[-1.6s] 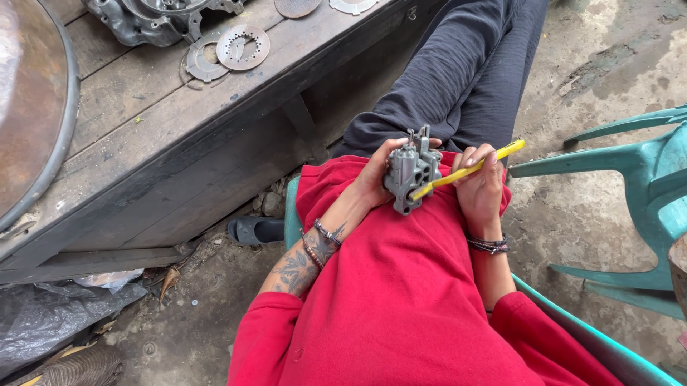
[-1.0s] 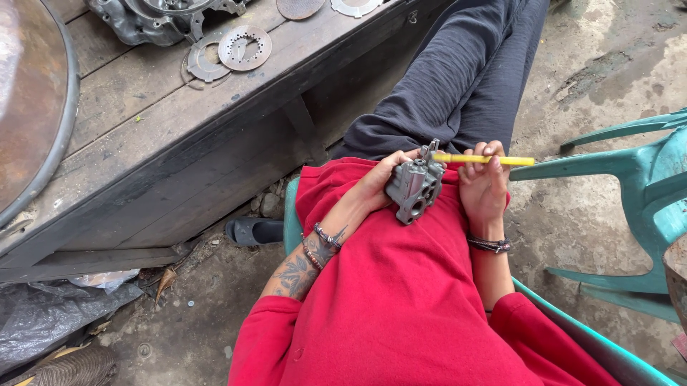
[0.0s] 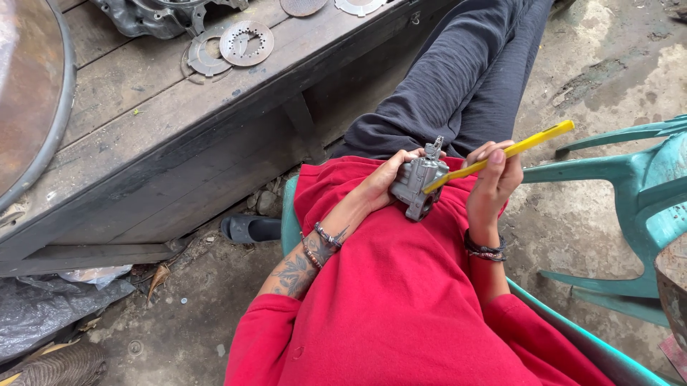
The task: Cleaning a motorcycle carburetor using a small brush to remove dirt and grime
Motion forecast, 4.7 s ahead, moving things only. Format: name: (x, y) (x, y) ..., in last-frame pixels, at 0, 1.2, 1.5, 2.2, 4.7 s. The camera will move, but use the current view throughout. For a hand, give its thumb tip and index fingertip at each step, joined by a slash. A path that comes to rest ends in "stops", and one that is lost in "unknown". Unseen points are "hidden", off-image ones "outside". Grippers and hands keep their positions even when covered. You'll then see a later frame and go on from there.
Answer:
small yellow brush: (498, 157) (482, 149) (450, 165) (454, 152) (448, 156)
left hand: (417, 154)/(433, 152) (415, 157)/(434, 155) (416, 158)/(432, 155) (431, 190)/(441, 149) (433, 194)/(438, 158)
right hand: (502, 150)/(480, 158) (471, 147)/(457, 158) (432, 169)/(432, 172) (439, 150)/(440, 157) unknown

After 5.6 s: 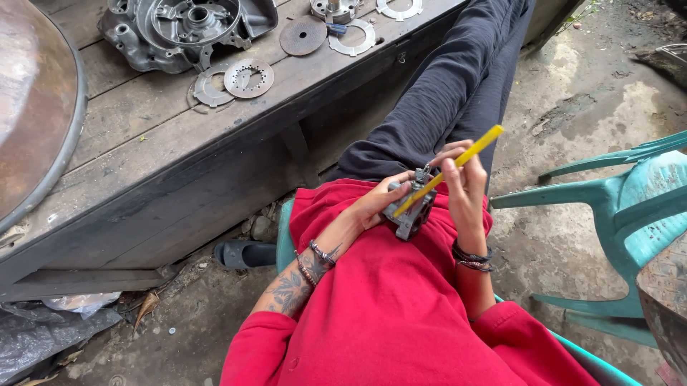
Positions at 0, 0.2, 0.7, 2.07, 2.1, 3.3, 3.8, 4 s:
small yellow brush: (450, 166) (482, 168) (465, 171) (474, 184) (477, 185) (494, 188) stops
left hand: (413, 184)/(423, 175) (409, 169)/(423, 176) (413, 173)/(424, 176) stops
right hand: (450, 157)/(431, 164) (477, 159)/(463, 171) (456, 168)/(448, 175) (477, 167)/(471, 181) (480, 166)/(474, 180) (492, 168)/(488, 183) stops

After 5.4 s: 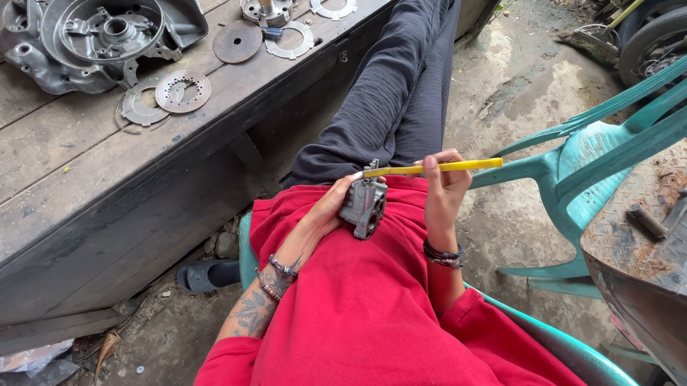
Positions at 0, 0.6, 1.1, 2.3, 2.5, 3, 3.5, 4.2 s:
small yellow brush: (433, 168) (423, 171) (435, 173) (411, 192) (430, 176) (408, 188) (434, 173) (420, 175)
right hand: (426, 157)/(423, 167) (415, 163)/(411, 171) (425, 165)/(419, 171) (397, 192)/(399, 194) (414, 174)/(410, 180) (396, 188)/(395, 190) (419, 171)/(414, 177) (406, 176)/(404, 179)

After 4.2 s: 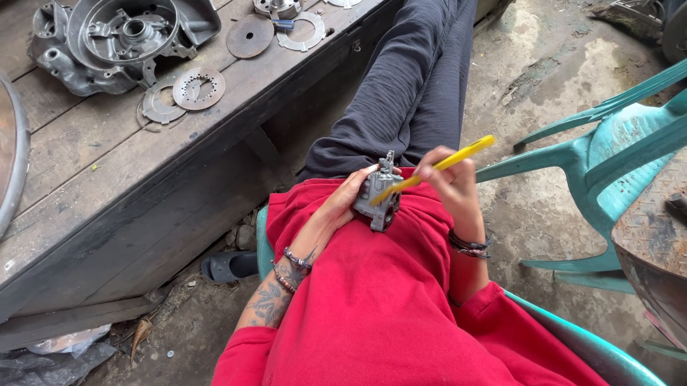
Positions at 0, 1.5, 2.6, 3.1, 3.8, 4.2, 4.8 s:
grey metal carburetor: (380, 196) (383, 196) (391, 191) (393, 197) (394, 197) (396, 198) (399, 202)
small yellow brush: (434, 169) (422, 182) (432, 174) (431, 174) (426, 184) (429, 185) (427, 194)
left hand: (383, 164)/(391, 166) (384, 166)/(395, 167) (381, 166)/(394, 160) (383, 168)/(398, 164) (383, 166)/(397, 167) (388, 173)/(400, 167) (390, 177)/(401, 166)
right hand: (419, 171)/(417, 173) (412, 180)/(412, 185) (410, 171)/(412, 179) (410, 171)/(411, 177) (400, 180)/(405, 183) (403, 180)/(408, 185) (407, 186)/(413, 194)

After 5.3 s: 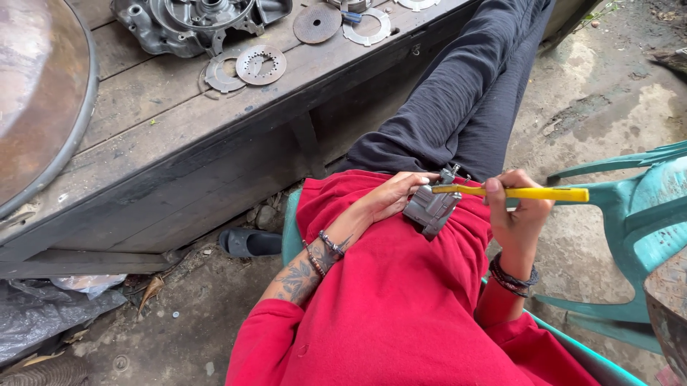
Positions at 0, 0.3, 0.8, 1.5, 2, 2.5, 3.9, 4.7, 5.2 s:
small yellow brush: (509, 193) (494, 191) (523, 198) (505, 190) (523, 198) (540, 195) (480, 203) (497, 195) (483, 198)
left hand: (425, 179)/(439, 173) (425, 180)/(439, 173) (422, 180)/(438, 174) (421, 181)/(438, 175) stops
right hand: (487, 179)/(484, 194) (473, 181)/(473, 196) (501, 179)/(495, 193) (489, 173)/(487, 186) (512, 173)/(512, 195) (536, 171)/(530, 192) (464, 191)/(463, 198) (479, 182)/(482, 194) (465, 188)/(464, 194)

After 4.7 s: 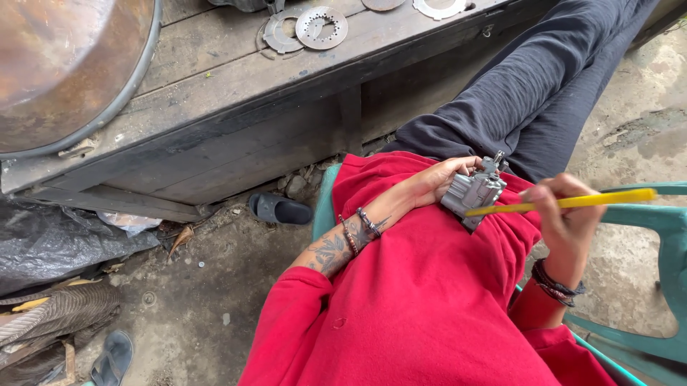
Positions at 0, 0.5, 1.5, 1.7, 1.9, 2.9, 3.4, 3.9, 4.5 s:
grey metal carburetor: (474, 193) (474, 195) (469, 198) (469, 198) (469, 197) (473, 196) (469, 180) stops
small yellow brush: (560, 203) (543, 203) (575, 206) (589, 201) (609, 202) (575, 184) (543, 171) (518, 181) (548, 172)
left hand: (466, 175)/(485, 169) (466, 174)/(483, 170) (471, 170)/(486, 173) (464, 180)/(487, 171) (463, 179)/(487, 171) (485, 186)/(491, 172) (471, 140)/(491, 160) (463, 141)/(478, 158) (484, 140)/(493, 165)
right hand: (542, 186)/(543, 199) (524, 189)/(522, 196) (558, 183)/(570, 206) (585, 175)/(584, 200) (616, 176)/(602, 197) (598, 176)/(579, 176) (566, 164)/(544, 166) (531, 172)/(508, 178) (551, 166)/(534, 171)

